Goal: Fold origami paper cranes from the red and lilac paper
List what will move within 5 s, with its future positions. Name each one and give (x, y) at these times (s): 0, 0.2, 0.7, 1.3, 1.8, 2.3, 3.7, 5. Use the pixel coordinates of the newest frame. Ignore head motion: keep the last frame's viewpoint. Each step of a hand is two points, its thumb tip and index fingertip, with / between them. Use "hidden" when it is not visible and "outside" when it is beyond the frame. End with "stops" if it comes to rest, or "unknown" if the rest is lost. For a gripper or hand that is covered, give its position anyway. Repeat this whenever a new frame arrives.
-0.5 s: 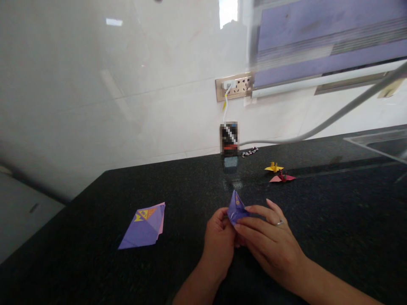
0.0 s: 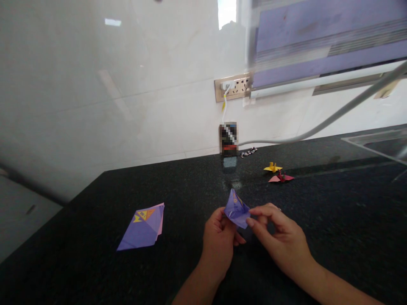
partly folded lilac paper crane: (237, 211) (242, 215) (244, 223) (250, 221) (248, 229) (250, 229) (252, 228) (248, 235)
left hand: (238, 216)/(238, 215) (240, 217)/(242, 218) (242, 218)/(245, 219) (241, 217)/(245, 218) (235, 211)/(245, 215) (241, 217)/(248, 217) (241, 223)/(246, 226) (237, 223)/(245, 228)
right hand: (252, 222)/(250, 214) (250, 217)/(252, 205) (242, 222)/(243, 221) (245, 218)/(247, 222) (248, 219)/(247, 222) (245, 220)/(249, 227) (246, 222)/(248, 224) (252, 225)/(244, 224)

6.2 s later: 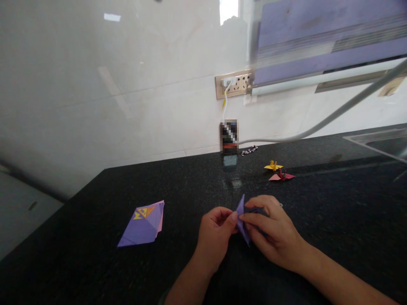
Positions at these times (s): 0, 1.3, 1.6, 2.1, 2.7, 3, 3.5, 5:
partly folded lilac paper crane: (242, 219) (251, 233) (250, 232) (233, 210) (234, 216) (232, 212) (238, 224) (237, 229)
left hand: (238, 214)/(239, 219) (247, 227)/(247, 236) (246, 225)/(245, 232) (234, 216)/(226, 203) (244, 224)/(233, 205) (242, 218)/(230, 205) (233, 209)/(235, 208) (244, 221)/(242, 213)
right hand: (253, 226)/(242, 220) (244, 217)/(247, 227) (246, 216)/(242, 217) (241, 225)/(241, 220) (243, 219)/(236, 219) (243, 219)/(237, 216) (244, 218)/(243, 224) (241, 217)/(239, 229)

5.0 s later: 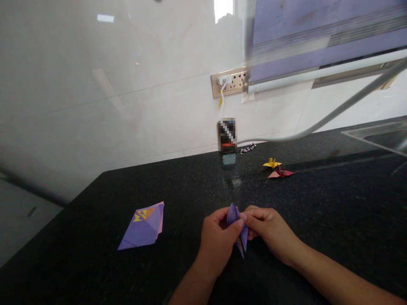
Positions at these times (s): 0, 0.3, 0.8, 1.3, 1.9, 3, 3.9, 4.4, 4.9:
partly folded lilac paper crane: (237, 228) (238, 232) (240, 234) (240, 234) (240, 233) (239, 229) (238, 226) (236, 212) (239, 220)
left hand: (244, 220)/(242, 212) (243, 227)/(239, 211) (244, 233)/(238, 210) (244, 232)/(238, 211) (241, 227)/(239, 213) (238, 229)/(233, 209) (242, 233)/(237, 210) (233, 210)/(236, 210) (235, 215)/(239, 212)
right hand: (240, 216)/(240, 227) (242, 215)/(238, 221) (239, 220)/(238, 229) (240, 220)/(240, 228) (239, 217)/(238, 222) (240, 224)/(240, 226) (241, 223)/(240, 218) (241, 222)/(242, 222) (244, 209)/(240, 210)

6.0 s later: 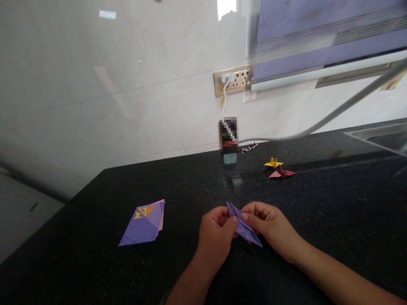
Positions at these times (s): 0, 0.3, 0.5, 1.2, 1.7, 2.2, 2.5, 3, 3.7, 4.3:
partly folded lilac paper crane: (244, 226) (243, 228) (233, 219) (242, 217) (242, 216) (241, 218) (240, 221) (242, 226) (240, 219) (244, 220)
left hand: (240, 216)/(242, 216) (241, 216)/(243, 223) (232, 209)/(232, 212) (242, 219)/(238, 209) (240, 218)/(237, 208) (239, 219)/(236, 209) (237, 211)/(240, 212) (242, 216)/(242, 220) (242, 219)/(240, 218) (246, 226)/(240, 211)
right hand: (241, 214)/(242, 218) (241, 214)/(242, 218) (243, 216)/(242, 215) (245, 213)/(242, 213) (249, 209)/(241, 212) (250, 206)/(244, 209) (248, 210)/(241, 213) (248, 210)/(243, 212) (243, 215)/(243, 218) (243, 218)/(242, 223)

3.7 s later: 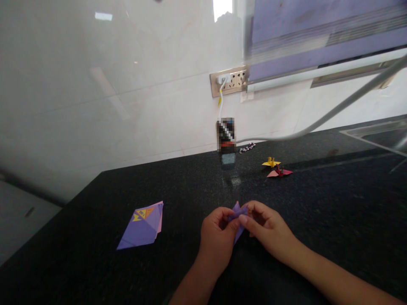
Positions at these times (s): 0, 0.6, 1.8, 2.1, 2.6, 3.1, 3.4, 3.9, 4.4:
partly folded lilac paper crane: (238, 219) (242, 220) (241, 211) (240, 212) (231, 216) (233, 218) (234, 218) (236, 221) (239, 222)
left hand: (240, 220)/(239, 218) (244, 226)/(238, 211) (236, 219)/(229, 203) (243, 221)/(244, 209) (228, 208)/(235, 216) (231, 210)/(238, 218) (238, 215)/(241, 218) (235, 213)/(241, 217) (241, 219)/(246, 220)
right hand: (241, 216)/(241, 218) (241, 218)/(240, 223) (243, 209)/(245, 214) (243, 210)/(248, 218) (237, 223)/(244, 234) (236, 224)/(240, 231) (238, 222)/(237, 225) (241, 219)/(241, 223) (244, 217)/(245, 225)

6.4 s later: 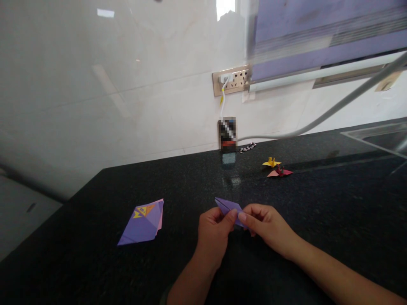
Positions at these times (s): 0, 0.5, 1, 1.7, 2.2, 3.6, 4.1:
partly folded lilac paper crane: (232, 212) (225, 206) (235, 221) (241, 229) (236, 220) (229, 211) (230, 206)
left hand: (236, 210)/(239, 216) (228, 205)/(230, 208) (238, 213)/(239, 218) (233, 208)/(238, 214) (235, 210)/(235, 214) (228, 205)/(229, 214) (232, 208)/(233, 219)
right hand: (240, 215)/(243, 226) (240, 216)/(248, 228) (238, 221)/(242, 225) (235, 226)/(239, 234) (235, 228)/(241, 236) (236, 221)/(244, 237) (238, 216)/(241, 230)

